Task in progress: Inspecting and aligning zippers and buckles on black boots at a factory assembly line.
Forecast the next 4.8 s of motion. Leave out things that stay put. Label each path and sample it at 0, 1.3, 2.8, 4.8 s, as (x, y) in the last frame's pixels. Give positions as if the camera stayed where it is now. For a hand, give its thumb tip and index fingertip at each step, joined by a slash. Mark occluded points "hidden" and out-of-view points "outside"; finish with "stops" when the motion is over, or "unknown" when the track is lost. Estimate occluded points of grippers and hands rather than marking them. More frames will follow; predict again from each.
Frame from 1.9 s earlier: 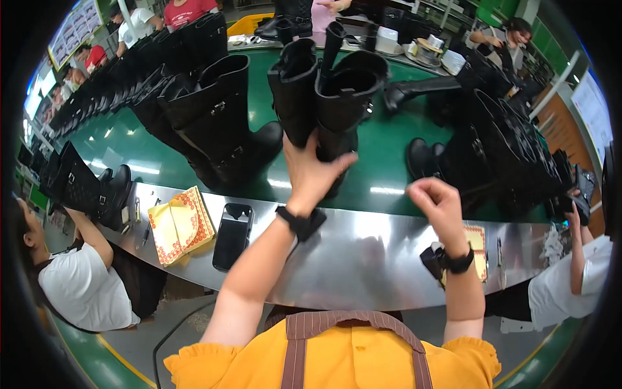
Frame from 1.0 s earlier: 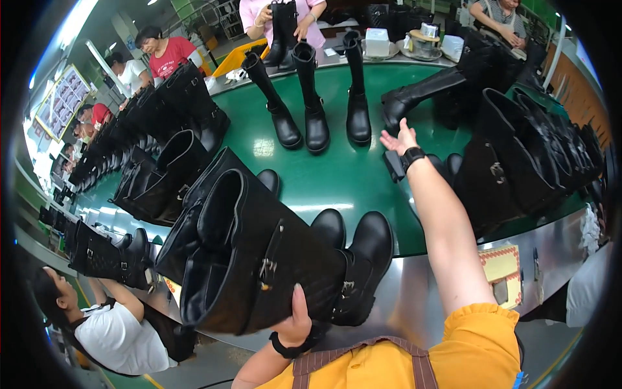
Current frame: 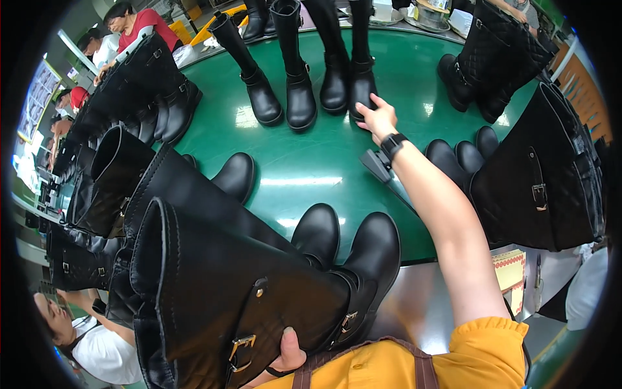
black quilted buckle boot: (209, 199) (256, 334) outside (279, 385)
black quilted buckle boot: (258, 301) (461, 250) (516, 375) (516, 375)
slim black tall boot: (362, 58) outside stops
left hand: (284, 329)/(271, 306) (326, 350)/(292, 348) outside (348, 359)/(332, 345)
right hand: (357, 106)/(371, 95) (439, 300)/(443, 284) (355, 337)/(362, 304) outside

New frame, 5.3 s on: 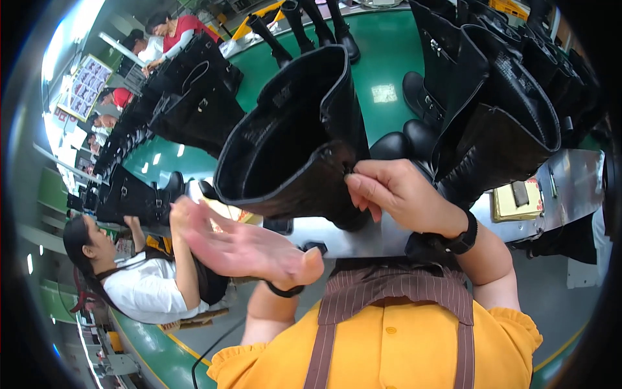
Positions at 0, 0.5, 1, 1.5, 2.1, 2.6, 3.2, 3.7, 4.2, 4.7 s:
black quilted buckle boot: (301, 146) (330, 136) (307, 164) (309, 138) (296, 154) (296, 154) (296, 154) (296, 154) (290, 151) (310, 169)
black quilted buckle boot: (491, 126) (491, 126) (491, 126) (491, 126) (497, 131) (500, 134) (497, 135) (502, 118) (487, 130) (489, 176)
left hand: (317, 221)/(223, 195) (312, 162)/(294, 88) (383, 235)/(323, 198) (363, 215)/(326, 191) (449, 151)/(438, 119) (427, 180)/(418, 155) (440, 199)/(435, 208) (478, 185)/(485, 190) (359, 229)/(341, 192) (365, 220)/(369, 187)
right hand: (352, 182)/(360, 202) (368, 178)/(369, 204) (367, 177)/(367, 204) (459, 254)/(479, 184) (538, 147)/(564, 157) (517, 188)/(561, 140) (451, 212)/(456, 193) (449, 214)/(458, 187) (440, 213)/(448, 183) (468, 217)/(443, 198)

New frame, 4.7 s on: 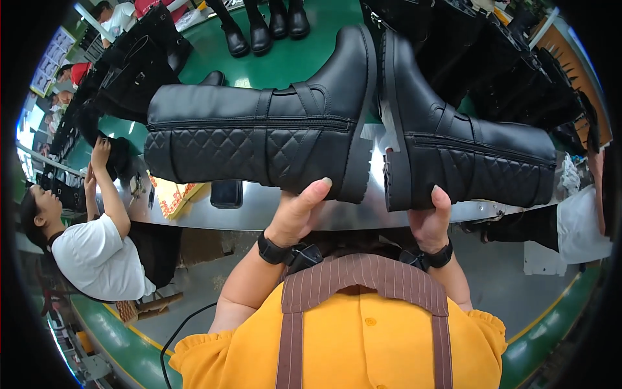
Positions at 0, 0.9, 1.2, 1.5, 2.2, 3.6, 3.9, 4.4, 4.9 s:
black quilted buckle boot: (267, 131) (249, 160) (415, 207) (407, 135) (276, 113) (229, 47) (212, 45) (188, 53) (260, 96)
black quilted buckle boot: (457, 151) (476, 186) (526, 234) (528, 113) (372, 95) (303, 117) (301, 112) (282, 121) (336, 129)
left hand: (327, 186)/(331, 152) (339, 180)/(342, 165) (318, 150)/(343, 148) (296, 161)/(331, 156) (244, 188)/(274, 166) (269, 162)/(300, 157) (277, 162)/(302, 159) (268, 174)/(291, 174) (277, 165)/(306, 162)
right hand: (435, 190)/(408, 170) (386, 198)/(384, 170) (400, 197)/(390, 174) (423, 173)/(392, 163) (412, 174)/(380, 160) (364, 175)/(380, 140) (449, 171)/(449, 165) (495, 194)/(497, 192) (494, 194)/(496, 193)

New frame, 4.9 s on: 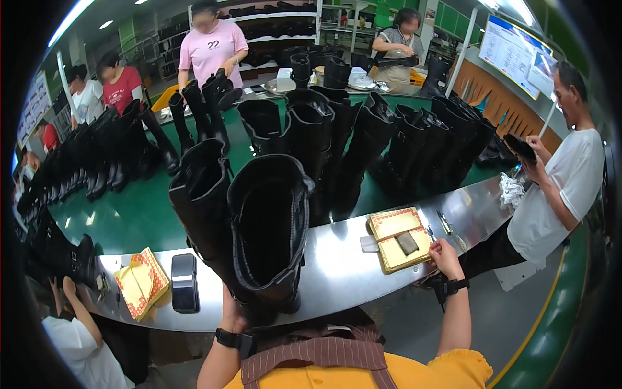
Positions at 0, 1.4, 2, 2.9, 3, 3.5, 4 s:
black quilted buckle boot: (204, 214) (277, 220) (300, 249) (216, 84) (233, 123) (221, 119) (221, 119)
black quilted buckle boot: (270, 238) (321, 235) (285, 201) (186, 86) (213, 108) (220, 99) (220, 99)
small red sticker: hidden (309, 159) (376, 235) (243, 92) (237, 87) (215, 83) (215, 83)
left hand: (224, 274)/(249, 270) (233, 269)/(262, 262) (241, 280)/(263, 270) (214, 255)/(222, 248) (214, 257)/(222, 251) (216, 259)/(222, 256) (219, 260)/(224, 258)
right hand: (430, 251)/(433, 249) (231, 222)/(229, 122) (268, 297)/(279, 260) (207, 56)/(210, 42) (229, 96)/(230, 78) (289, 54)/(312, 46) (294, 49)/(313, 44)

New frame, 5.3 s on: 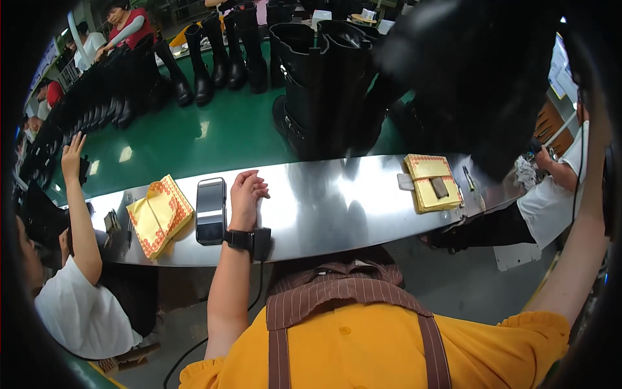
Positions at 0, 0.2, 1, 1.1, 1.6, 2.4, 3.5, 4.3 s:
black quilted buckle boot: (392, 87) (416, 121) (352, 151) (285, 162) (378, 147) (384, 170) (318, 158) (252, 156)
black quilted buckle boot: (447, 113) (470, 151) (435, 143) (433, 149) (446, 146) stops
left hand: (255, 173)/(257, 171) (279, 188)/(273, 161) (330, 223)/(324, 194) (321, 223)/(316, 206) (384, 262)/(306, 192) (378, 125)/(353, 134) (295, 291)/(292, 229) (315, 232)/(304, 217)

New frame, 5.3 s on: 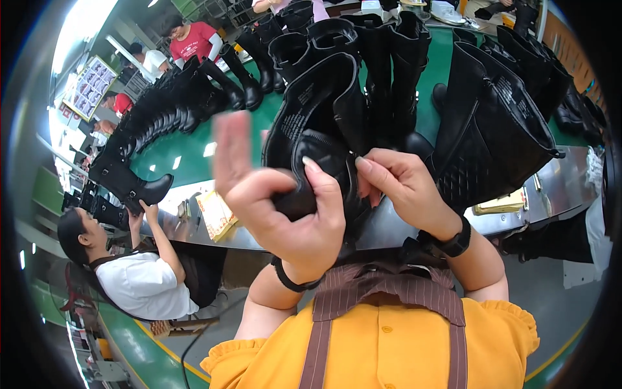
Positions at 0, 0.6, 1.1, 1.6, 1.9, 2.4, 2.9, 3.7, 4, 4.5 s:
black quilted buckle boot: (321, 146) (327, 144) (305, 137) (305, 137) (305, 137) (308, 148) (309, 172) (304, 180) (293, 174) (340, 206)
black quilted buckle boot: (486, 131) (486, 131) (493, 147) (482, 154) (490, 150) (490, 138) (466, 175) (485, 178) (491, 185) (479, 214)
left hand: (316, 158)/(279, 167) (354, 211)/(340, 195) (464, 177)/(447, 115) (465, 121)/(448, 81) (465, 135)/(444, 85) (358, 224)/(343, 199) (348, 209)/(356, 189) (360, 213)/(369, 197) (364, 215)/(368, 197) (381, 208)/(375, 190)
right hand: (364, 163)/(361, 188) (420, 244)/(437, 187) (510, 189)/(522, 182) (488, 93)/(495, 79) (507, 96)/(492, 79) (433, 224)/(442, 197) (448, 221)/(425, 205) (442, 230)/(432, 212) (437, 230)/(434, 215) (404, 212)/(415, 178)

